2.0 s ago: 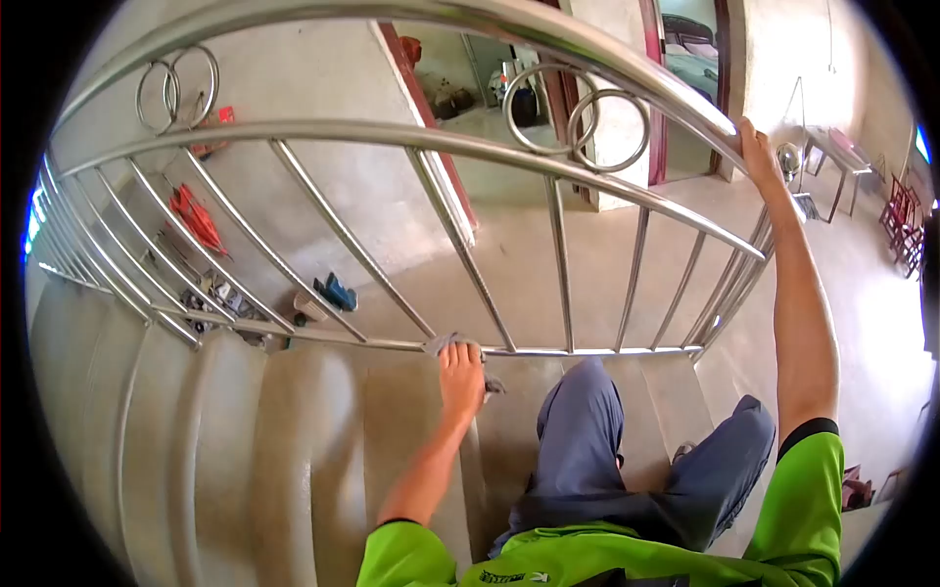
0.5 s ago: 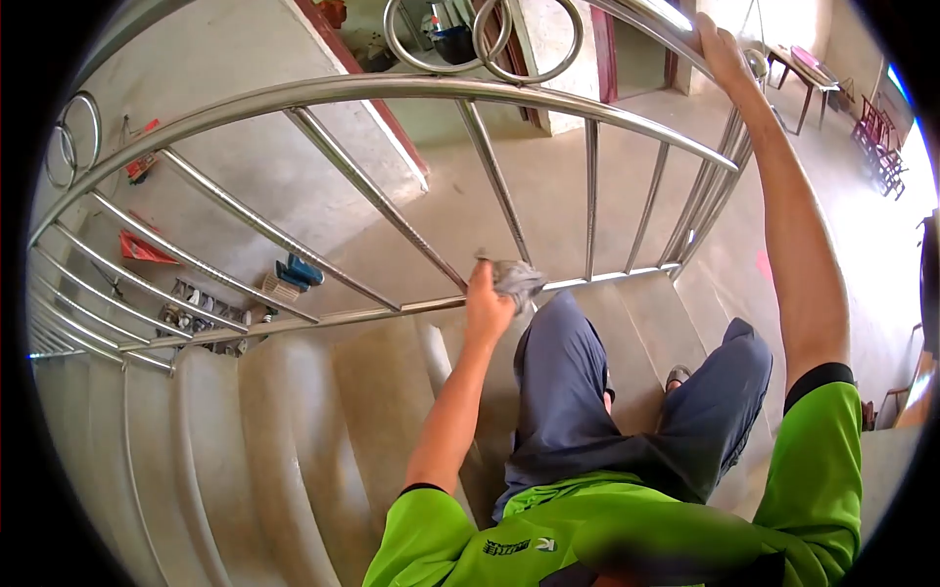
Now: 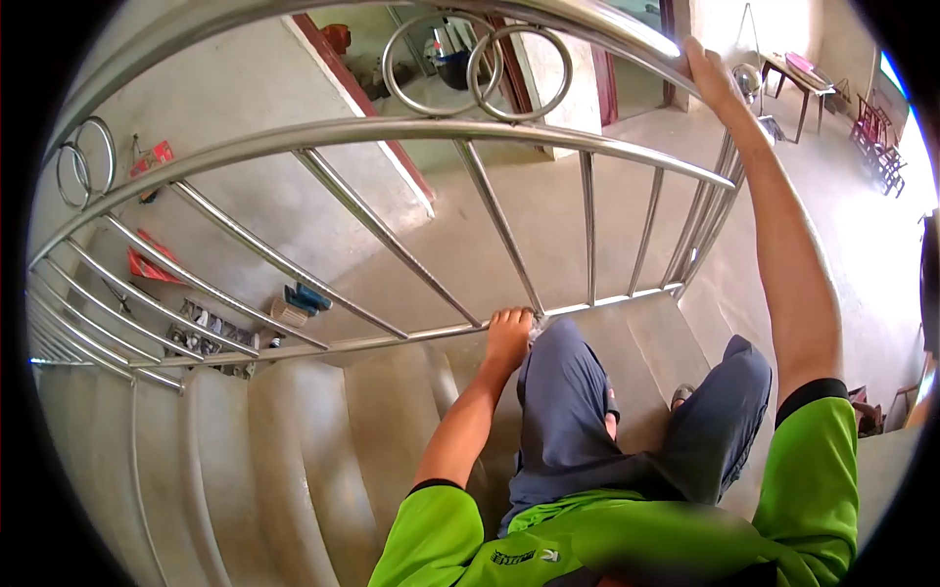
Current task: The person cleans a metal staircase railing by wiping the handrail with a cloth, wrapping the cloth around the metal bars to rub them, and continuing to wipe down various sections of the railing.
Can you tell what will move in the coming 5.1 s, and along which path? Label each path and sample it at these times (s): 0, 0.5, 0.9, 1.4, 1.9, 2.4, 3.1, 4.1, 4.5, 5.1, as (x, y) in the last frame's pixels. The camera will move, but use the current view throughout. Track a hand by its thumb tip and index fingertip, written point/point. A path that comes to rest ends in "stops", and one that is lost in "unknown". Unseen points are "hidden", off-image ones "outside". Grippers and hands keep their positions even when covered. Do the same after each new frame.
gray cleaning cloth: (533, 332) (453, 202) (494, 181) (546, 305) (515, 272) (494, 44) (385, 49) (450, 60) (421, 127) (173, 65)
left hand: (527, 324)/(525, 316) (446, 200)/(441, 173) (495, 176)/(491, 158) (545, 301)/(542, 291) (506, 264)/(514, 252) (498, 55)/(419, 2) (377, 33)/(385, 14) (451, 60)/(410, 5) (412, 122)/(379, 74) (154, 62)/(163, 41)

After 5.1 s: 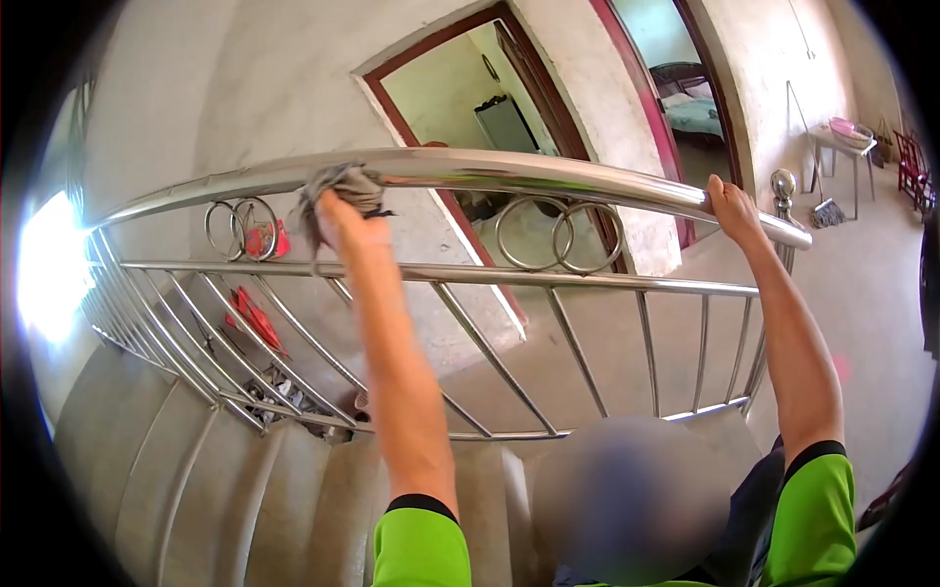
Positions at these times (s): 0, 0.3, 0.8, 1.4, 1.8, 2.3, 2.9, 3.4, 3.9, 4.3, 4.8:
gray cleaning cloth: (338, 191) (424, 195) (426, 195) (265, 155) (512, 163) (304, 256) (480, 267) (540, 252) (625, 346) (614, 373) (599, 356)
left hand: (322, 182)/(328, 168) (428, 168)/(438, 168) (414, 179)/(426, 168) (290, 145)/(295, 147) (529, 201)/(520, 173) (312, 242)/(298, 235) (486, 264)/(478, 253) (523, 232)/(503, 211) (621, 337)/(614, 298) (621, 369)/(610, 320) (603, 341)/(606, 328)
right hand: (714, 177)/(713, 201) (714, 176)/(714, 198) (712, 176)/(716, 202) (715, 174)/(719, 200) (715, 175)/(721, 200) (714, 173)/(719, 197) (713, 174)/(717, 202) (713, 177)/(718, 202) (652, 334)/(632, 314) (620, 357)/(607, 343) (606, 390)/(613, 334)

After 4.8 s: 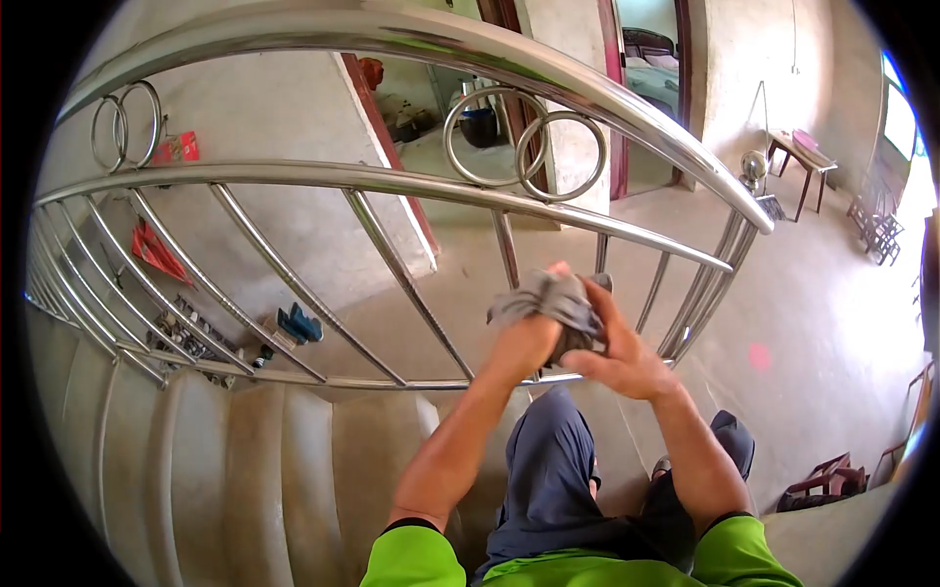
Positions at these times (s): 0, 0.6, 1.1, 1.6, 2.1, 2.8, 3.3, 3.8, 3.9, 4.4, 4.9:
gray cleaning cloth: (555, 308) (549, 191) (663, 231) (592, 234) (665, 268) (584, 336) (646, 336) (620, 305) (608, 299) (613, 281) (565, 273)
left hand: (561, 289)/(561, 273) (518, 272)/(505, 238) (378, 279)/(355, 256) (399, 230)/(409, 251) (482, 298)/(448, 272) (598, 263)/(602, 258) (552, 254)/(563, 241) (569, 226)/(577, 209) (567, 233)/(579, 223) (563, 283)/(570, 282) (499, 384)/(510, 374)
right hand: (568, 354)/(578, 283) (579, 208)/(568, 147) (658, 251)/(675, 208) (611, 251)/(602, 206) (666, 259)/(670, 254) (612, 356)/(615, 268) (680, 210)/(668, 235) (587, 227)/(586, 226) (594, 241)/(595, 223) (624, 409)/(623, 399) (560, 344)/(573, 333)

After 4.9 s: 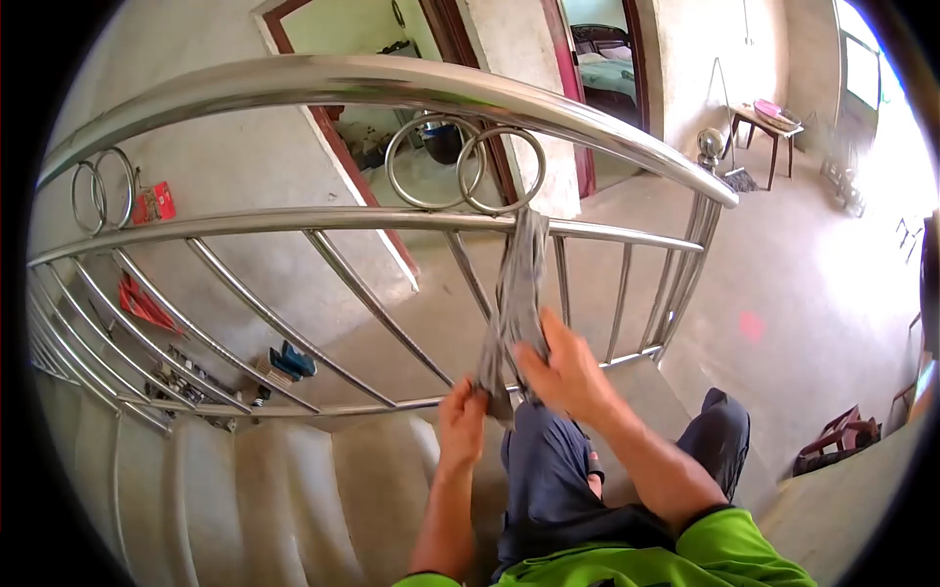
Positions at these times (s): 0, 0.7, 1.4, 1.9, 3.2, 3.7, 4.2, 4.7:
gray cleaning cloth: (521, 279) (511, 286) (517, 268) (557, 273) (564, 276) (580, 275) (570, 243) (593, 295)
left hand: (477, 393)/(486, 382) (464, 402)/(478, 389) (471, 401)/(485, 398) (523, 351)/(534, 353) (560, 459)/(571, 452) (538, 255)/(551, 269) (536, 356)/(549, 369) (547, 256)/(555, 269)
right hand: (521, 347)/(534, 335) (520, 378)/(518, 345) (542, 366)/(546, 344) (599, 414)/(602, 404) (547, 312)/(548, 312) (612, 364)/(616, 377) (587, 277)/(590, 298) (633, 429)/(622, 432)

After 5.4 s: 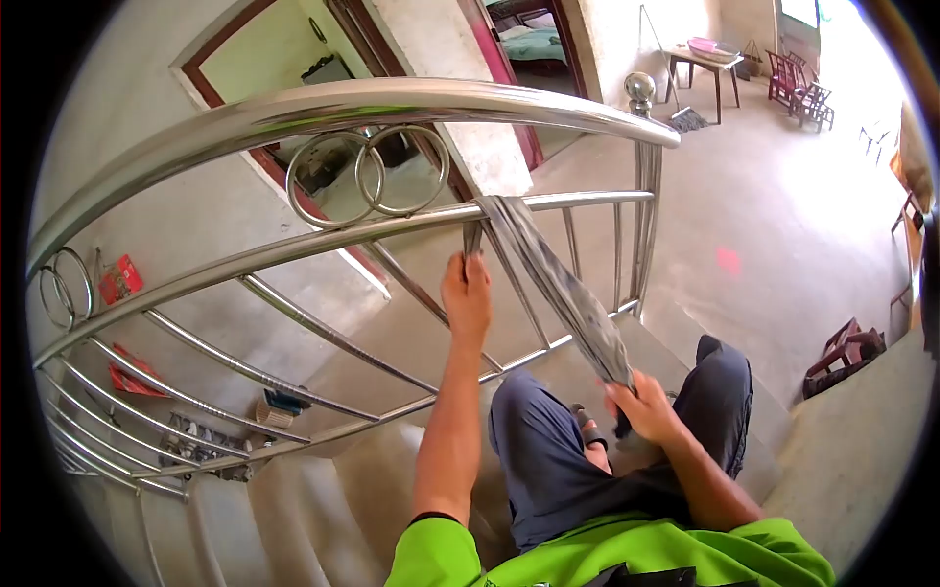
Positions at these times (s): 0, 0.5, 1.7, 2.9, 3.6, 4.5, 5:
gray cleaning cloth: (543, 267) (504, 236) (488, 250) (541, 232) (549, 253) (570, 211) (561, 213)
left hand: (476, 255)/(485, 261) (480, 400)/(493, 406) (441, 359)/(460, 367) (471, 271)/(487, 279) (483, 265)/(495, 276) (494, 277)/(502, 287) (493, 321)/(503, 331)
right hand: (610, 387)/(609, 395) (526, 280)/(532, 292) (537, 365)/(543, 361) (666, 306)/(671, 306) (641, 380)/(641, 378) (657, 259)/(660, 259) (611, 293)/(621, 298)

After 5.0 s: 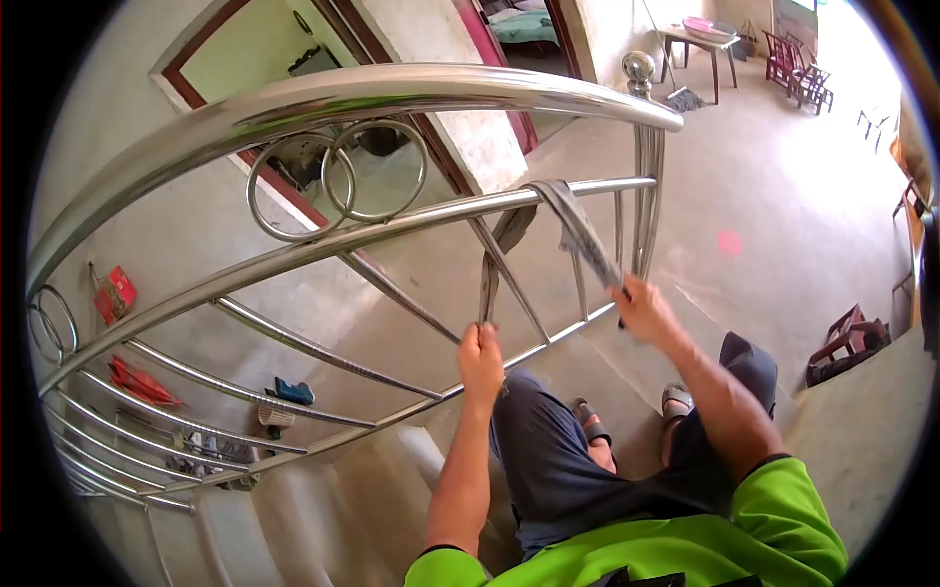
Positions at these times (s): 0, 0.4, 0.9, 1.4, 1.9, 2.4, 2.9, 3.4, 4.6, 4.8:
gray cleaning cloth: (558, 205) (568, 263) (492, 255) (419, 265) (415, 269) (455, 264) (510, 229) (579, 215) (620, 212) (610, 214)
left hand: (488, 325)/(499, 335) (491, 277)/(505, 286) (412, 357)/(441, 362) (353, 452)/(384, 463) (330, 381)/(357, 383) (409, 325)/(434, 330) (514, 313)/(508, 323) (496, 290)/(500, 303) (505, 291)/(511, 299) (508, 296)/(512, 298)
right hand: (613, 291)/(624, 296) (624, 385)/(620, 389) (522, 397)/(534, 398) (479, 374)/(500, 379) (465, 415)/(489, 408) (581, 454)/(580, 459) (615, 291)/(623, 288) (643, 252)/(646, 253) (636, 266)/(646, 273) (596, 257)/(600, 271)

